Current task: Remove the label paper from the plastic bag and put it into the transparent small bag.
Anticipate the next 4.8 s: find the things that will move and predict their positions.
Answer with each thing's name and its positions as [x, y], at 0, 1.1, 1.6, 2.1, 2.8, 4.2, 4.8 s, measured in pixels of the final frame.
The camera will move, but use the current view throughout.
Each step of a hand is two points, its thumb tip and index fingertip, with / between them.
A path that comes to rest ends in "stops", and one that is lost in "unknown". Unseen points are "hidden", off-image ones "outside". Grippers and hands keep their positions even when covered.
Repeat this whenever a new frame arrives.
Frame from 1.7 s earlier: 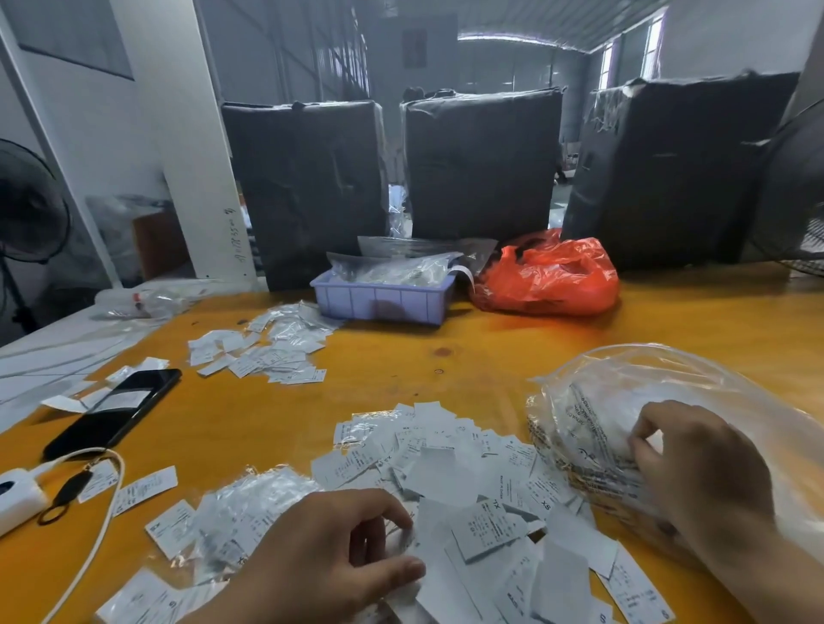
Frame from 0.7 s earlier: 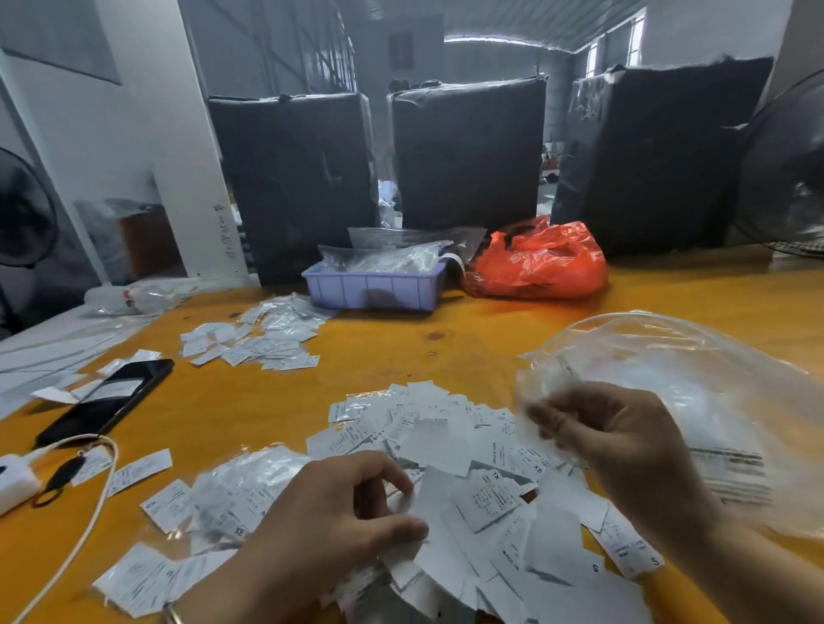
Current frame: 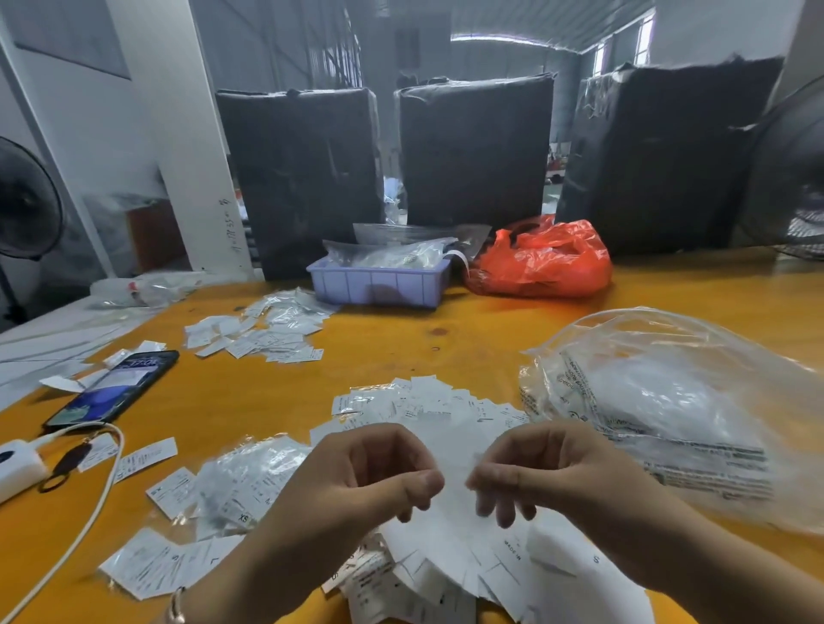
small transparent bag: [455, 491] [454, 512] [441, 509] [438, 509] [431, 506] [429, 507] [433, 523]
white printed paper label: [487, 486] [487, 486] [487, 486] [493, 494] [520, 425] [482, 452] [473, 481]
left hand: [438, 486]/[435, 496] [455, 498]/[450, 482] [438, 490]/[432, 495] [440, 487]/[428, 494] [432, 486]/[428, 490] [430, 483]/[432, 478] [444, 500]/[448, 497]
right hand: [472, 475]/[470, 489] [458, 505]/[473, 512] [524, 444]/[510, 432] [491, 509]/[497, 478] [511, 432]/[498, 385] [483, 464]/[490, 440] [477, 487]/[473, 469]

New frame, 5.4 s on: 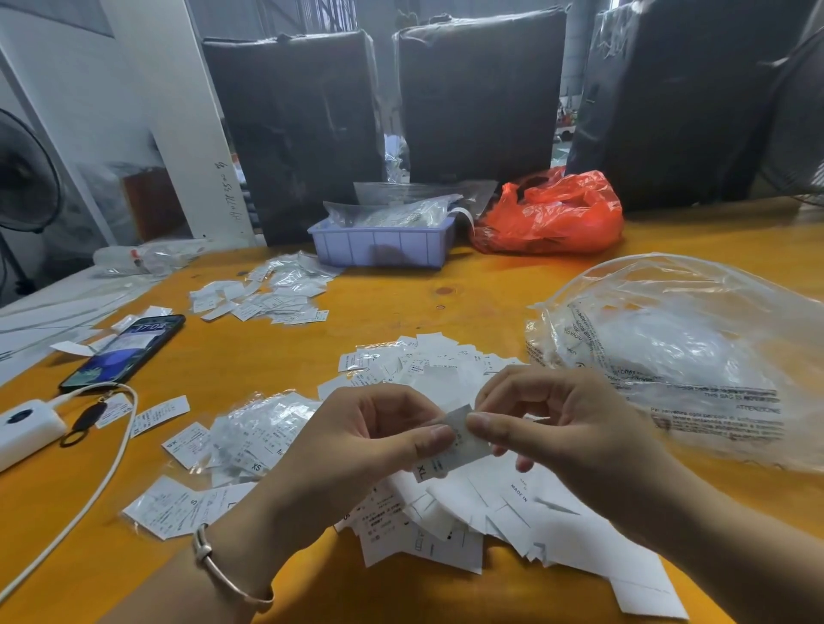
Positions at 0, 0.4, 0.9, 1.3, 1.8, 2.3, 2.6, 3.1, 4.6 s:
small transparent bag: [440, 453] [424, 425] [430, 453] [434, 459] [442, 452] [398, 410] [330, 406] [275, 430] hidden
white printed paper label: [451, 443] [426, 421] [430, 455] [437, 458] [447, 452] [398, 410] [328, 408] [270, 435] hidden
left hand: [454, 434]/[456, 437] [435, 408]/[438, 414] [453, 428]/[449, 436] [448, 422]/[449, 421] [436, 418]/[437, 428] [389, 369]/[388, 390] [316, 372]/[320, 387] [264, 387]/[259, 394] [381, 395]/[385, 399]
right hand: [467, 428]/[475, 442] [464, 423]/[452, 394] [465, 441]/[455, 412] [467, 428]/[457, 398] [467, 421]/[456, 382] [492, 398]/[483, 370] [542, 364]/[534, 345] [619, 355]/[662, 340] [648, 296]/[645, 278]

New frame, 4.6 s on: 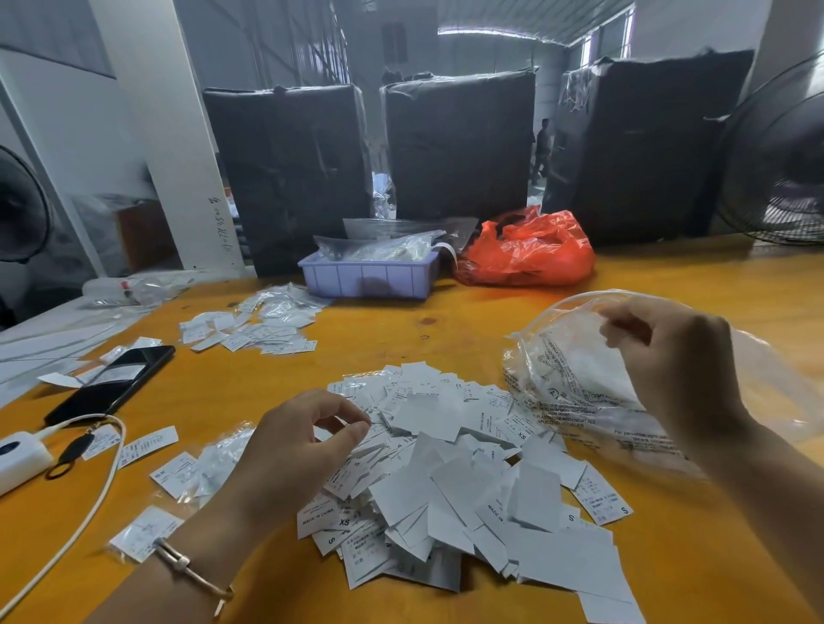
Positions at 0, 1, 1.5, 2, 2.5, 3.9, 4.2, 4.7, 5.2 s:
small transparent bag: [605, 354] [406, 440] [406, 443] [402, 443] [405, 443] [426, 467] [412, 436] [417, 439] [424, 469]
white printed paper label: hidden hidden hidden hidden [447, 451] [475, 385] [501, 365] [479, 399] [485, 383]
left hand: [366, 422]/[370, 426] [398, 415]/[393, 431] [396, 425]/[400, 431] [390, 423]/[395, 433] [395, 421]/[394, 431] [420, 441]/[428, 446] [398, 421]/[414, 413] [410, 454]/[419, 413] [424, 452]/[420, 445]
right hand: [607, 327]/[603, 311] [489, 409]/[479, 382] [628, 374]/[591, 357] [527, 384]/[515, 362] [453, 446]/[442, 432] [488, 390]/[490, 381] [504, 371]/[492, 329] [471, 411]/[460, 392] [499, 386]/[476, 344]

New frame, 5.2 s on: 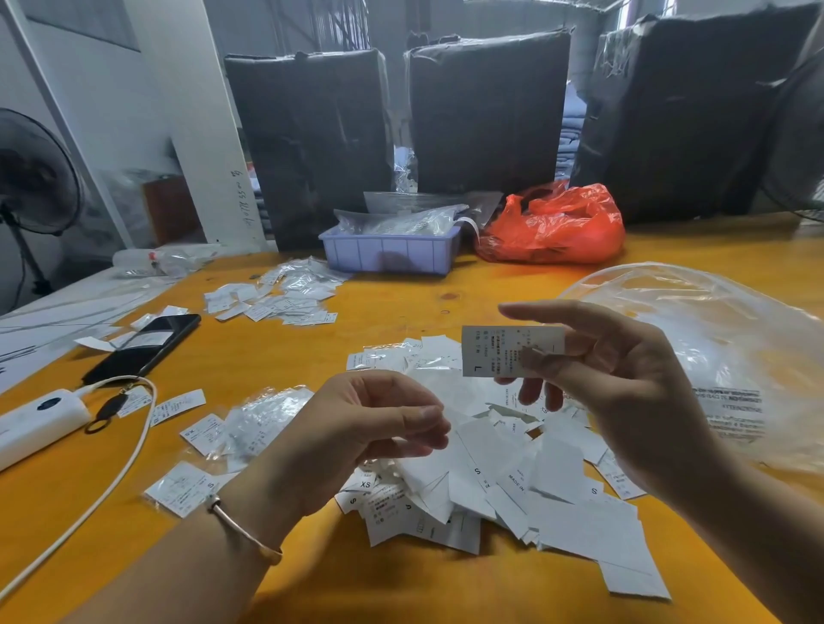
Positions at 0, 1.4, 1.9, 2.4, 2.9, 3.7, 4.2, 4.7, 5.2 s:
small transparent bag: [447, 435] [447, 432] [464, 447] [455, 437] [456, 436] [458, 436] [458, 439] [453, 427] [453, 425]
white printed paper label: [512, 351] [485, 379] [493, 440] [529, 345] [516, 365] [511, 384] [507, 385] [512, 355] [515, 372]
left hand: [448, 418]/[443, 412] [445, 406]/[441, 407] [462, 419]/[466, 427] [451, 413]/[457, 402] [449, 414]/[455, 402] [452, 412]/[459, 412] [456, 410]/[463, 419] [444, 405]/[454, 394] [443, 405]/[452, 391]
right hand: [526, 355]/[505, 310] [492, 376]/[476, 365] [466, 424]/[475, 439] [520, 350]/[520, 290] [508, 366]/[500, 333] [503, 386]/[489, 361] [501, 384]/[492, 362] [519, 350]/[494, 341] [512, 384]/[492, 362]

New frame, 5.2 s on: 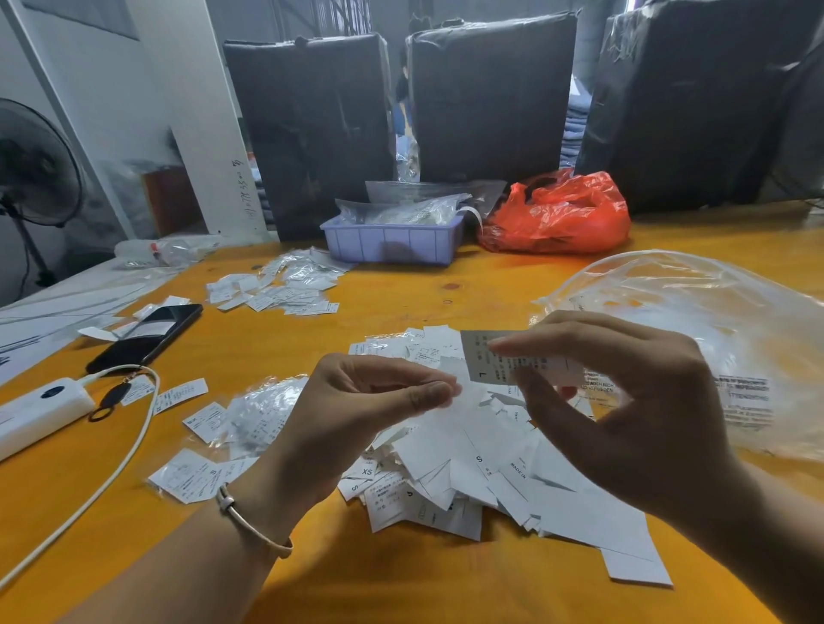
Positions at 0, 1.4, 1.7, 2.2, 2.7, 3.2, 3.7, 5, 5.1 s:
small transparent bag: [455, 412] [458, 427] [455, 415] [442, 391] [471, 400] [357, 359] [295, 411] hidden hidden
white printed paper label: [518, 358] [487, 400] [464, 397] [442, 389] [471, 403] [357, 361] [289, 417] hidden hidden
left hand: [444, 392]/[453, 378] [467, 413]/[477, 418] [459, 406]/[466, 410] [446, 380]/[454, 380] [446, 389]/[448, 386] [350, 334]/[346, 341] [284, 383]/[279, 390] [463, 402]/[457, 393] [442, 383]/[439, 384]
right hand: [514, 370]/[494, 347] [491, 400]/[461, 349] [484, 377]/[480, 350] [469, 395]/[464, 355] [487, 377]/[474, 364] [552, 325]/[539, 310] [607, 357]/[604, 327] [469, 402]/[462, 376] [470, 415]/[462, 365]

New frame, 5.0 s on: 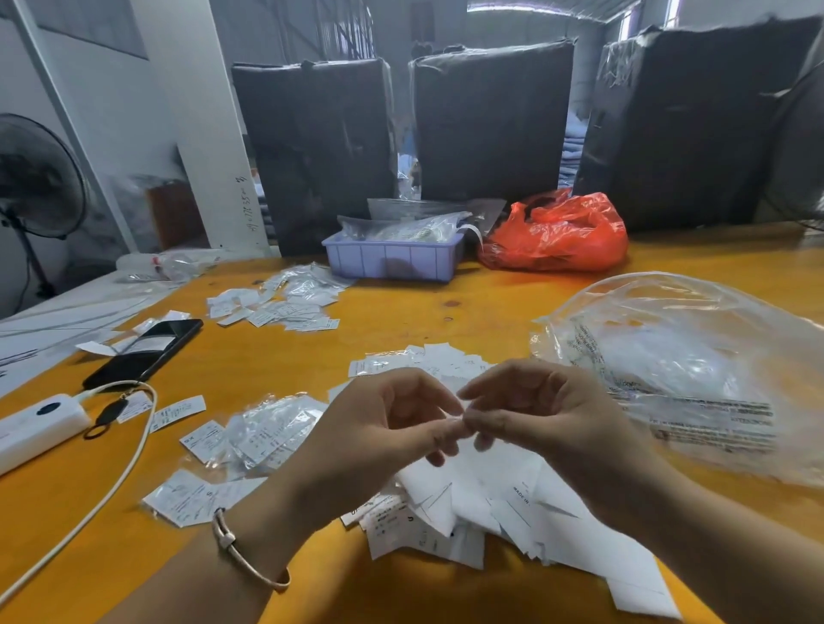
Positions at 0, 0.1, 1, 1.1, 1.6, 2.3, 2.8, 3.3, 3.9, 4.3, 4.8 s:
small transparent bag: [461, 435] [449, 428] [437, 430] [436, 429] [441, 437] [449, 442] [447, 440] [449, 438] [450, 437] [450, 432] [439, 425]
white printed paper label: hidden hidden [485, 455] [485, 457] [503, 389] [512, 373] [511, 370] [504, 381] [495, 400] [477, 416] [453, 415]
left hand: [466, 425]/[459, 415] [444, 406]/[441, 406] [436, 406]/[431, 408] [438, 406]/[432, 408] [441, 415]/[437, 415] [452, 419]/[452, 415] [449, 422]/[450, 409] [454, 417]/[451, 407] [454, 416]/[453, 419] [457, 423]/[452, 434] [456, 425]/[458, 425]
right hand: [471, 426]/[465, 399] [473, 440]/[465, 388] [442, 458]/[494, 443] [453, 446]/[494, 448] [503, 396]/[499, 375] [515, 376]/[529, 373] [501, 380]/[527, 372] [497, 383]/[524, 383] [492, 405]/[512, 398] [474, 416]/[486, 406] [481, 411]/[473, 394]

